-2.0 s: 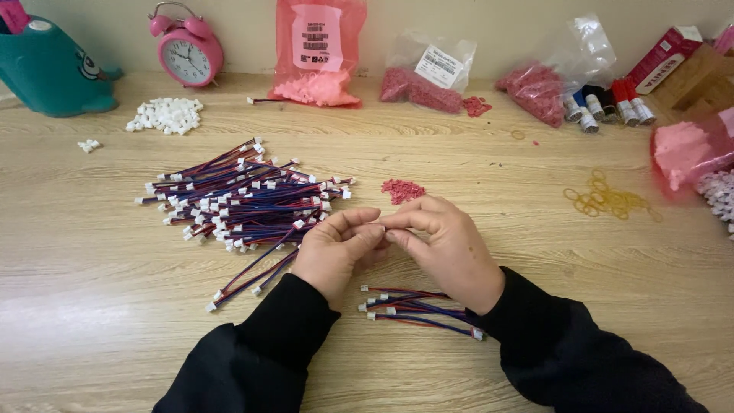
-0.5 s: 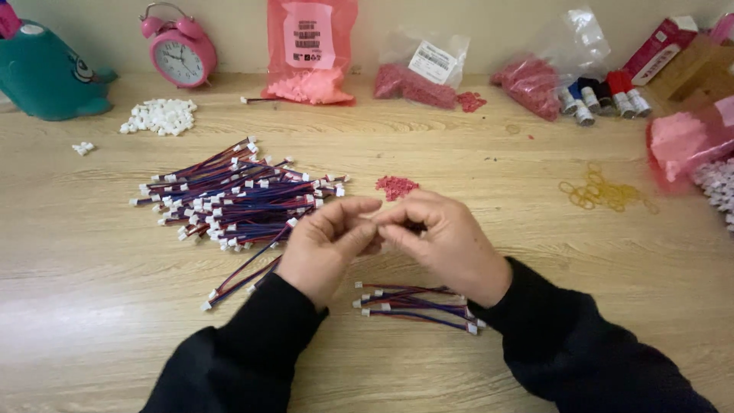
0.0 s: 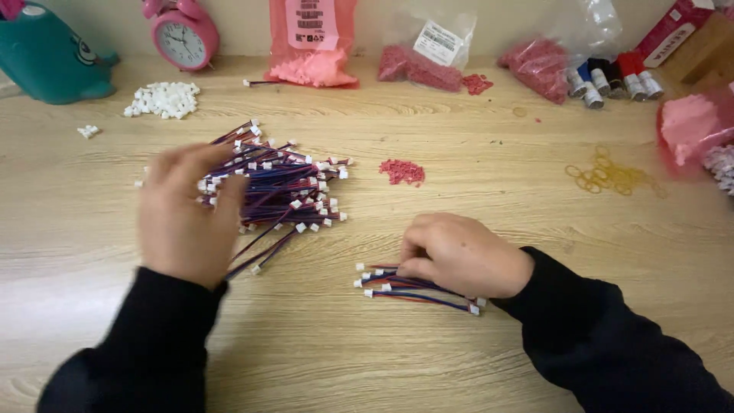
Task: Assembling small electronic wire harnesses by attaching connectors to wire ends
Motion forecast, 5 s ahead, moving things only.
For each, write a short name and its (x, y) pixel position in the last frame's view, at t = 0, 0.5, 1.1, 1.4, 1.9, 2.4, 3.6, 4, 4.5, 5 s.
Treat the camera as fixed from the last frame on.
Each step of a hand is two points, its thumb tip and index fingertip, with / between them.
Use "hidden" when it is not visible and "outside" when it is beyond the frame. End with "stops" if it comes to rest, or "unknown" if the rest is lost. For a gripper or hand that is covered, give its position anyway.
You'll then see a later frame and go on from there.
red and blue wire harness with white connectors: (401, 267) (419, 221) (418, 224) (420, 222) (420, 221) (424, 225) (414, 205) (417, 206) (414, 209) (412, 214)
left hand: (239, 176)/(229, 150) (385, 225)/(390, 218) (382, 228)/(389, 216) (382, 228)/(391, 214) (383, 227)/(393, 215) (386, 224)/(392, 216) (378, 211)/(372, 193) (380, 212)/(372, 194) (377, 212)/(371, 188) (384, 218)/(384, 199)
right hand: (398, 272)/(409, 267) (436, 197)/(432, 198) (422, 188)/(425, 187) (430, 184)/(430, 184) (422, 185)/(428, 185) (413, 183)/(408, 178) (387, 212)/(381, 206) (389, 213)/(385, 202) (387, 211)/(380, 208) (388, 217)/(379, 212)

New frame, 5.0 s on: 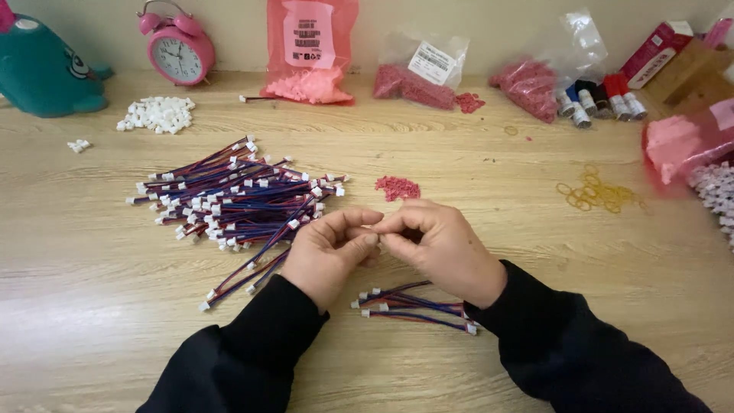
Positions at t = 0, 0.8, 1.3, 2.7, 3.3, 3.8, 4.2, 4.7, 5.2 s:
red and blue wire harness with white connectors: (405, 286) (410, 262) (418, 236) (423, 243) (401, 229) (400, 226) (406, 225) (407, 228) (406, 231)
left hand: (379, 237)/(379, 218) (357, 257)/(363, 232) (385, 243)/(392, 234) (384, 244)/(390, 235) (376, 229)/(378, 219) (373, 226)/(373, 212) (374, 226)/(370, 210) (379, 230)/(375, 212) (379, 231)/(375, 210)
right hand: (384, 238)/(375, 233) (416, 263)/(424, 263) (433, 189)/(425, 187) (429, 189)/(428, 189) (406, 225)/(404, 208) (396, 233)/(388, 218) (391, 227)/(384, 218) (382, 232)/(378, 222) (381, 232)/(379, 230)

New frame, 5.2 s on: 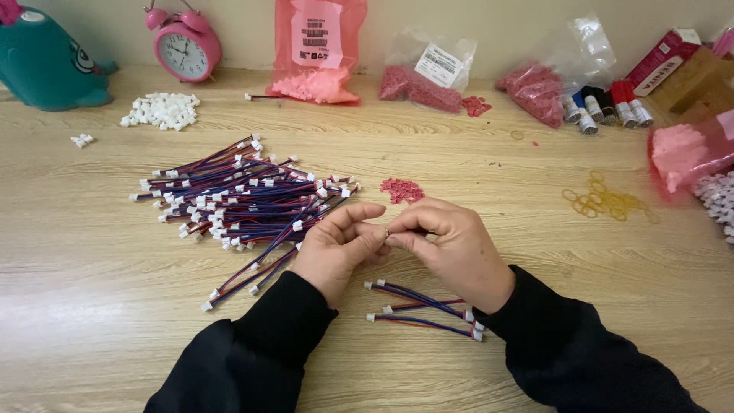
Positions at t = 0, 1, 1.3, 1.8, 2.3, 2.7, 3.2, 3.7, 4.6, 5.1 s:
red and blue wire harness with white connectors: (413, 233) (416, 231) (422, 236) (244, 193) hidden hidden hidden hidden hidden hidden
red and blue wire harness with white connectors: (425, 297) (425, 297) (425, 297) (418, 303) (425, 269) (429, 258) (425, 258) (421, 252) (423, 234) (424, 237)
left hand: (385, 233)/(381, 211) (383, 230)/(383, 203) (390, 236)/(395, 215) (226, 198)/(224, 179) (394, 264)/(399, 258) (393, 246)/(397, 246) (381, 243)/(390, 238) (379, 242)/(386, 233) (388, 236)/(389, 219) (388, 236)/(393, 237)
right hand: (388, 234)/(386, 231) (401, 236)/(393, 229) (397, 243)/(392, 235) (407, 315)/(422, 303) (434, 274)/(441, 272) (444, 217)/(440, 207) (449, 206)/(449, 202) (427, 229)/(424, 213) (395, 243)/(390, 235) (396, 241)/(390, 229)

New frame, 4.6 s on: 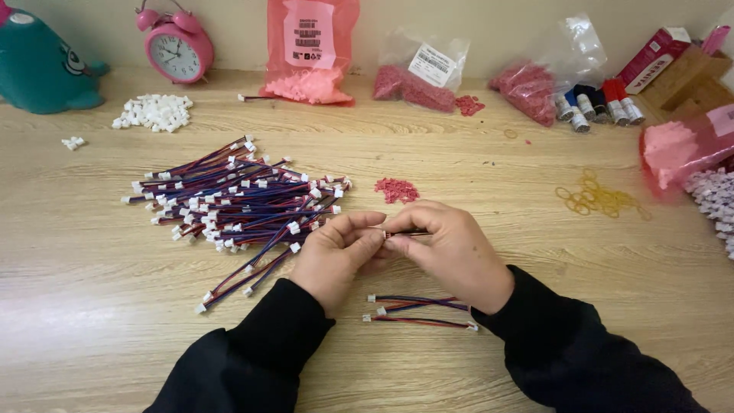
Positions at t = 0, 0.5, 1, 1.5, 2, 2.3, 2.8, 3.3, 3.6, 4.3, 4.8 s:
red and blue wire harness with white connectors: (420, 299) (420, 299) (420, 299) (420, 299) (420, 299) (420, 299) (420, 299) (420, 299) (420, 299) (409, 272) (422, 258)
left hand: (381, 235)/(382, 218) (381, 235)/(386, 236) (382, 235)/(386, 240) (378, 231)/(383, 236) (378, 232)/(383, 235) (382, 231)/(386, 237) (380, 231)/(384, 237) (379, 235)/(383, 238) (374, 231)/(379, 233) (382, 270)/(379, 250) (386, 253)/(389, 245)
right hand: (387, 242)/(382, 234) (389, 239)/(382, 228) (383, 243)/(378, 231) (386, 235)/(379, 224) (383, 238)/(376, 225) (387, 241)/(384, 226) (380, 240)/(379, 235) (389, 240)/(380, 234) (389, 237)/(378, 229) (406, 273)/(412, 272) (420, 209)/(416, 202)

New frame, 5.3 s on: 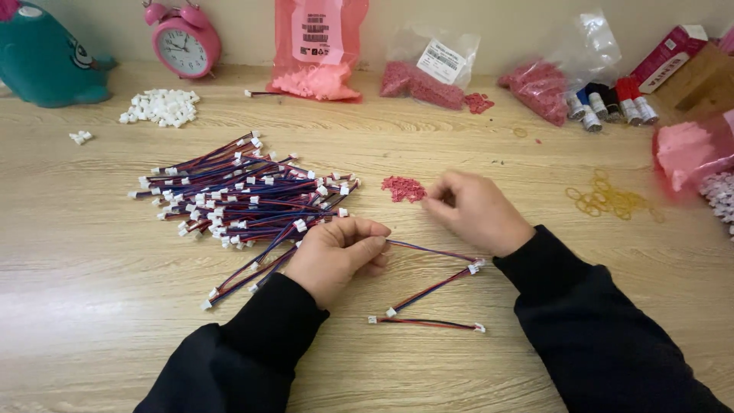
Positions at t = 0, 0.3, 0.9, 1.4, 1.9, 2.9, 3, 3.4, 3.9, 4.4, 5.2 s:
red and blue wire harness with white connectors: (427, 250) (422, 239) (402, 229) (415, 227) (419, 230) (410, 231) stops
left hand: (383, 242)/(386, 234) (379, 234)/(380, 225) (370, 225)/(370, 217) (374, 224)/(371, 213) (380, 229)/(378, 211) (371, 224)/(369, 204) (371, 223)/(368, 204) (371, 222)/(368, 203) (373, 223)/(369, 205) (374, 222)/(373, 211) (375, 230)/(372, 213)
right hand: (425, 206)/(430, 201) (418, 212)/(420, 197) (391, 230)/(388, 214) (381, 231)/(382, 223) (380, 237)/(384, 226) (386, 226)/(378, 224) (386, 225)/(376, 222) (385, 226)/(377, 223) (385, 226)/(377, 227) (387, 229)/(385, 231) (385, 237)/(374, 233)

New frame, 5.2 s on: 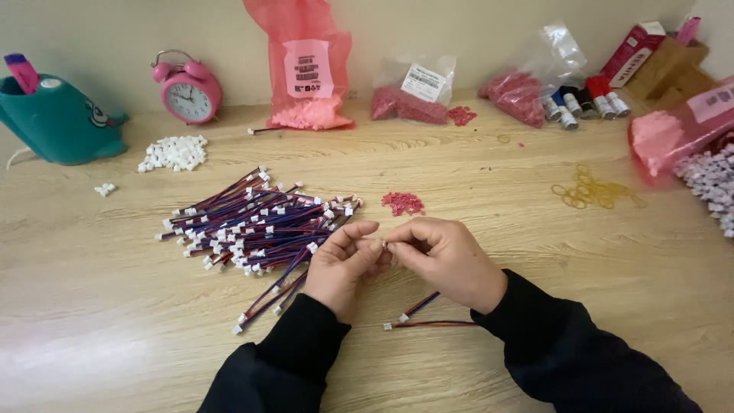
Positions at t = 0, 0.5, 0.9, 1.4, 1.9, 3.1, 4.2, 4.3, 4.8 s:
left hand: (380, 243)/(375, 228) (377, 243)/(373, 230) (374, 240)/(369, 230) (372, 243)/(367, 232) (374, 243)/(367, 231) (375, 243)/(380, 246) stops

